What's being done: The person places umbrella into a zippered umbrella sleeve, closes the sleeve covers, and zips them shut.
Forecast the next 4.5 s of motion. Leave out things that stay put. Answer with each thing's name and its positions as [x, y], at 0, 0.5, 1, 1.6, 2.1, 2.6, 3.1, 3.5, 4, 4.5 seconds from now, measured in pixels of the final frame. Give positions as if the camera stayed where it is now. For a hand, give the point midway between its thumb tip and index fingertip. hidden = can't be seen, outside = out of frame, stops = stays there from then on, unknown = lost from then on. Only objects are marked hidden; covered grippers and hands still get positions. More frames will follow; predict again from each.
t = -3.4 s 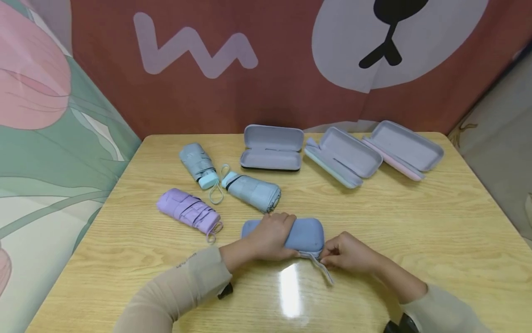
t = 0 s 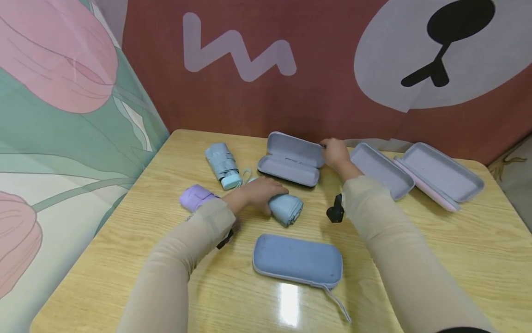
black zippered case with gray lining: [292, 161] [290, 163] [290, 166] [293, 172] [293, 176] stops
light blue folded umbrella: [277, 203] [276, 203] [277, 191] [287, 188] [288, 187] [290, 189] stops
left hand: [282, 203] [281, 203] [283, 191] [289, 186] [293, 186] [297, 190] [298, 193] [298, 193] [297, 192] [279, 180]
right hand: [323, 145] [324, 149] [324, 156] [325, 163] stops

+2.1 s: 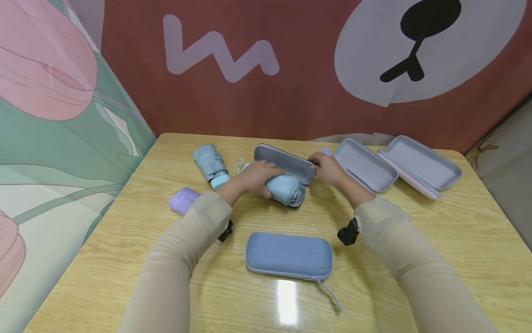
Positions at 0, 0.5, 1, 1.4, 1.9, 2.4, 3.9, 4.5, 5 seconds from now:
black zippered case with gray lining: [281, 174] [282, 174] [282, 176] [281, 176] [280, 177] [280, 178] [277, 179] [279, 181] [274, 185]
left hand: [281, 184] [286, 187] [287, 191] [286, 191] [285, 189] [268, 178] [251, 173] [258, 179] [248, 173]
right hand: [312, 163] [313, 164] [312, 165] [309, 161] [312, 162] [313, 164] [311, 162] [305, 171] [301, 178]

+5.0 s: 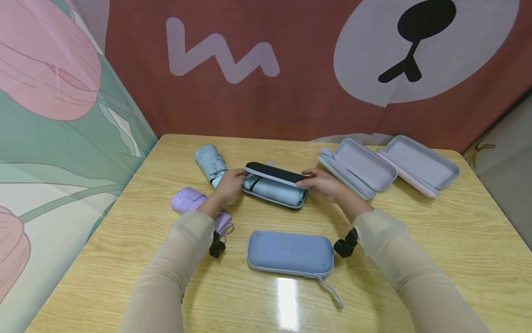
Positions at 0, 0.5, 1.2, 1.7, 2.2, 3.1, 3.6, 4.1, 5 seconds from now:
left hand: [249, 172] [247, 168] [248, 173] [248, 177] [254, 175] [268, 185] stops
right hand: [302, 177] [302, 174] [298, 180] [295, 184] [294, 188] [292, 180] [288, 176] [294, 183] [314, 195]

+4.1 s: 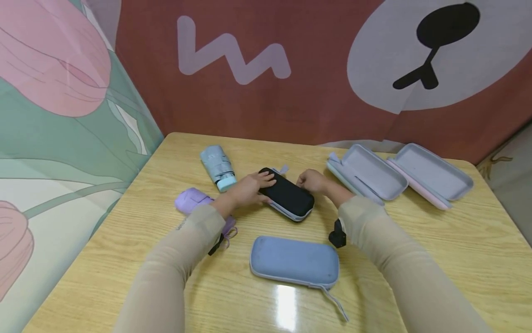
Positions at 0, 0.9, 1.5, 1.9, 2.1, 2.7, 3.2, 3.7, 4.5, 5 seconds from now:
left hand: [276, 191] [277, 189] [281, 189] [295, 190] [293, 190] [292, 185] [291, 186] [285, 190] stops
right hand: [300, 187] [321, 201] [321, 203] [319, 196] [319, 194] [318, 199] [317, 199] [318, 189] [316, 188] [314, 190]

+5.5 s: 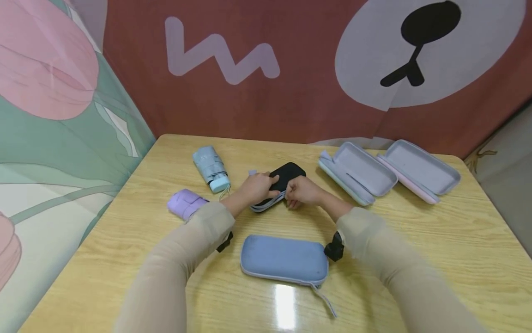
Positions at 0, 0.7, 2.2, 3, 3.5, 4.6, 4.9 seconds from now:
black zippered case with gray lining: [277, 186] [278, 185] [283, 185] [282, 182] [282, 185] [282, 203] [280, 208]
right hand: [290, 196] [298, 191] [304, 190] [300, 211] [309, 209] [317, 202] [316, 202]

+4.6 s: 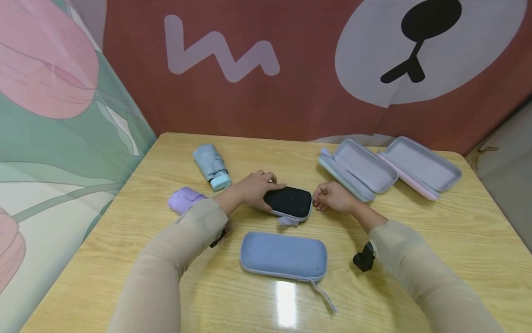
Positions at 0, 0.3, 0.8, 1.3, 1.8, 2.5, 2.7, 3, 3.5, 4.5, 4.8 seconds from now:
black zippered case with gray lining: [283, 201] [281, 205] [279, 212] [277, 212] [277, 214] [276, 217] stops
left hand: [283, 199] [278, 203] [277, 211] [276, 212] [275, 215] [275, 218] [275, 218] [272, 214] [253, 183] [225, 172] [222, 169]
right hand: [318, 199] [316, 199] [317, 207] [318, 221] [315, 228] [308, 236] [308, 236] [312, 232] [341, 193] [392, 179] [394, 183]

